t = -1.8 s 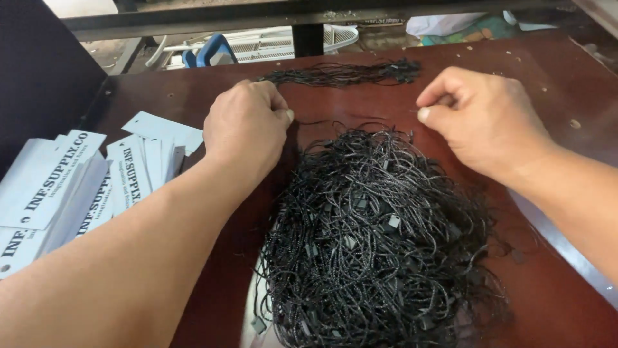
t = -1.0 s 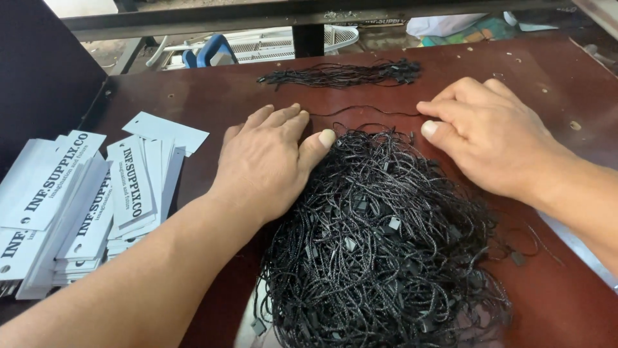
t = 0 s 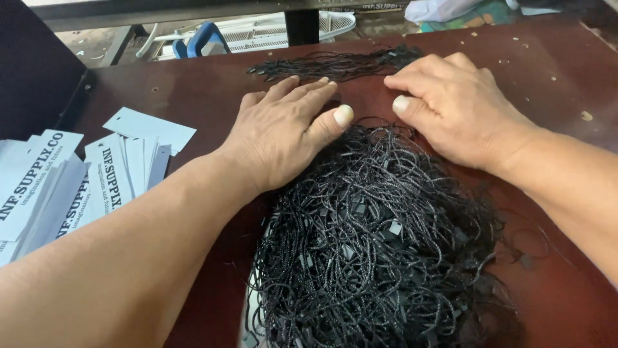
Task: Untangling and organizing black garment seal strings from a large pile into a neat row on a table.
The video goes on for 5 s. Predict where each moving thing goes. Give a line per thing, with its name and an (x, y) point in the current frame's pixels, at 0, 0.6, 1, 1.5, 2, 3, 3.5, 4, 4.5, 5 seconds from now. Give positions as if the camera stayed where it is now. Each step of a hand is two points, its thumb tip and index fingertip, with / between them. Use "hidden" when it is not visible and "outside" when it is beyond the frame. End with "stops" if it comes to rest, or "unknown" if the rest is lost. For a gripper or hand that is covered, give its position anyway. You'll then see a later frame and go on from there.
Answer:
black seal string: hidden hidden hidden (430, 152) (425, 95) (353, 106) (360, 103) (356, 99) (346, 73) hidden
left hand: (349, 112)/(333, 85) (317, 77)/(310, 80) (331, 129)/(326, 119) (330, 124)/(324, 120) (419, 78)/(399, 32) (270, 105)/(275, 114) (281, 97)/(268, 76) (332, 113)/(293, 88) (326, 92)/(288, 73) (296, 87)/(272, 68)
right hand: (398, 101)/(388, 82) (428, 100)/(409, 85) (431, 140)/(430, 134) (444, 149)/(450, 159) (436, 96)/(432, 87) (434, 106)/(432, 106) (450, 90)/(435, 86) (419, 102)/(416, 91) (396, 90)/(404, 61) (463, 145)/(433, 123)

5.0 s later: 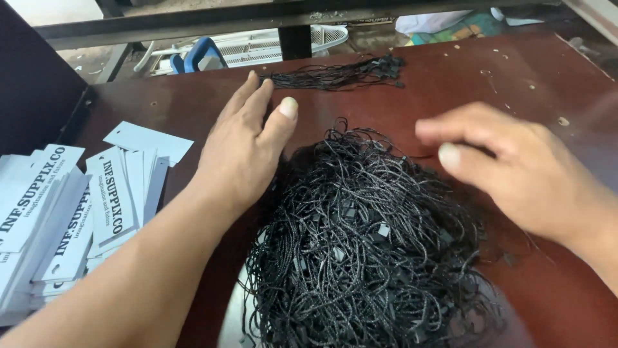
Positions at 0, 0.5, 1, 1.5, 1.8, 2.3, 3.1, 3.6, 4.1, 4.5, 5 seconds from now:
black seal string: hidden (439, 160) (417, 140) (437, 168) (449, 141) (438, 95) (339, 118) (349, 113) (343, 114) (334, 98) (332, 85)
left hand: (290, 100)/(268, 82) (291, 118)/(278, 108) (436, 145)/(410, 88) (389, 169)/(401, 178) (405, 170)/(405, 180) (415, 118)/(408, 127) (259, 116)/(264, 121) (305, 136)/(291, 117) (295, 131)/(275, 115) (309, 125)/(274, 104) (316, 105)/(276, 83)
right hand: (449, 153)/(421, 132) (471, 151)/(460, 164) (420, 148)/(425, 161) (459, 155)/(452, 143) (469, 124)/(461, 99) (484, 72)/(459, 72) (410, 106)/(409, 114) (430, 116)/(406, 97) (418, 135)/(406, 106) (398, 115)/(392, 88) (383, 94)/(383, 74)

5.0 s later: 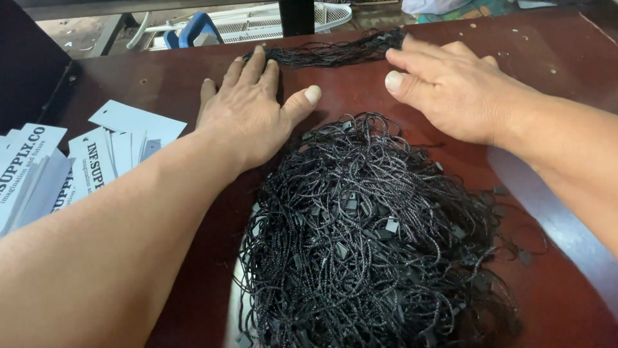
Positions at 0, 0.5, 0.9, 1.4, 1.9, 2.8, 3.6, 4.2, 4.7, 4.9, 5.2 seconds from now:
black seal string: hidden hidden (435, 148) (438, 73) (371, 71) (342, 101) (337, 66) hidden hidden hidden hidden
black seal string: hidden hidden hidden hidden hidden hidden hidden hidden (432, 164) (430, 152) (407, 119)
left hand: (316, 86)/(272, 62) (300, 100)/(269, 83) (293, 99)/(271, 90) (427, 104)/(409, 135) (275, 76)/(276, 99) (285, 126)/(273, 111) (317, 70)/(273, 63) (282, 87)/(268, 79) (305, 117)/(293, 112) (304, 115)/(290, 110) (308, 128)/(291, 114)
right hand: (389, 75)/(389, 52) (438, 170)/(418, 163) (451, 132)/(457, 147) (455, 36)/(455, 31) (467, 68)/(465, 68) (438, 112)/(412, 103) (396, 86)/(400, 65) (447, 152)/(422, 139) (446, 164)/(442, 167) (459, 146)/(453, 150) (450, 110)/(437, 104)

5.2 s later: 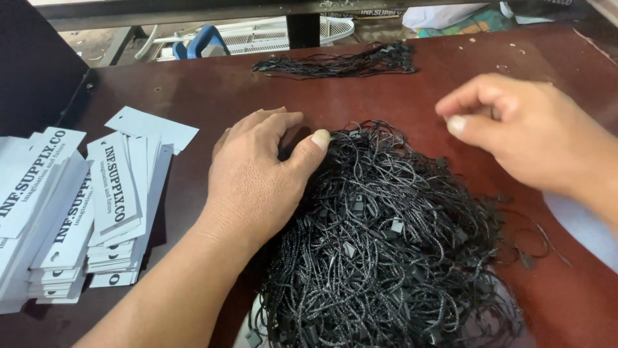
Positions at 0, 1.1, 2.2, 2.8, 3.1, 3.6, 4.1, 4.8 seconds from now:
black seal string: (415, 129) (337, 71) hidden hidden hidden hidden hidden hidden
black seal string: hidden hidden (424, 165) (454, 128) (469, 129) (456, 100) (416, 172) (430, 139)
left hand: (320, 135)/(302, 121) (313, 134)/(295, 112) (340, 126)/(330, 107) (447, 146)/(450, 114) (480, 137)/(464, 128) (423, 100)/(411, 133) (395, 152)/(402, 147) (432, 159)/(406, 103)
right hand: (456, 121)/(442, 115) (404, 79)/(408, 15) (434, 167)/(432, 170) (463, 116)/(453, 107) (470, 115)/(464, 111) (496, 80)/(485, 83) (430, 181)/(423, 188) (453, 132)/(446, 121)

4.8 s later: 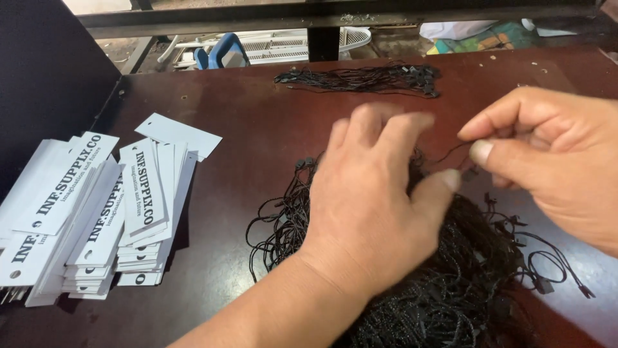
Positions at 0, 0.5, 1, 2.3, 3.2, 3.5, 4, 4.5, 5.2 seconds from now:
black seal string: (446, 155) (522, 105) (384, 113) (366, 99) (356, 98) stops
black seal string: hidden hidden hidden hidden hidden hidden hidden (468, 196) (488, 168)
left hand: (449, 176)/(425, 120) (490, 134)/(487, 164) (289, 105)/(304, 110) (330, 121)/(299, 97) (318, 106)/(283, 74) (270, 98)/(260, 79) (279, 111)/(279, 99) (279, 111)/(282, 104) (287, 108)/(292, 96)
right hand: (469, 148)/(463, 137) (554, 95)/(559, 80) (475, 128)/(469, 119) (440, 115)/(432, 101) (453, 115)/(443, 99) (453, 129)/(437, 123) (471, 217)/(459, 215) (484, 198)/(469, 202) (507, 153)/(491, 122)

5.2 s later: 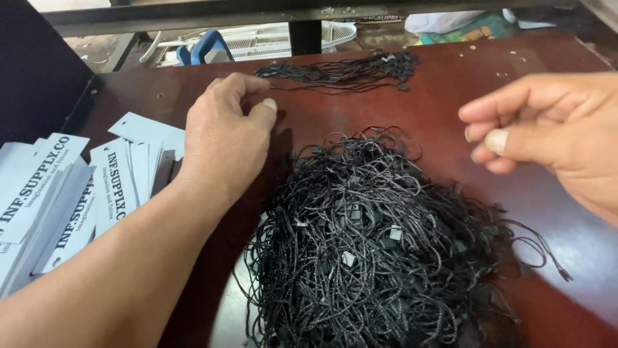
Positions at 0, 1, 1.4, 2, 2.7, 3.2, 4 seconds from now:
black seal string: (468, 158) (374, 115) (352, 119) (351, 108) (350, 85) hidden hidden
left hand: (263, 104)/(269, 91) (307, 108)/(307, 120) (267, 120)/(273, 121) (319, 126)/(284, 108) (340, 110)/(297, 86) (318, 113)/(288, 94) (353, 164)/(329, 140)
right hand: (486, 142)/(469, 111) (458, 123)/(439, 124) (443, 111)/(432, 106) (422, 119)/(419, 99) (403, 102)/(411, 81) (435, 154)/(413, 144) (443, 177)/(429, 173)

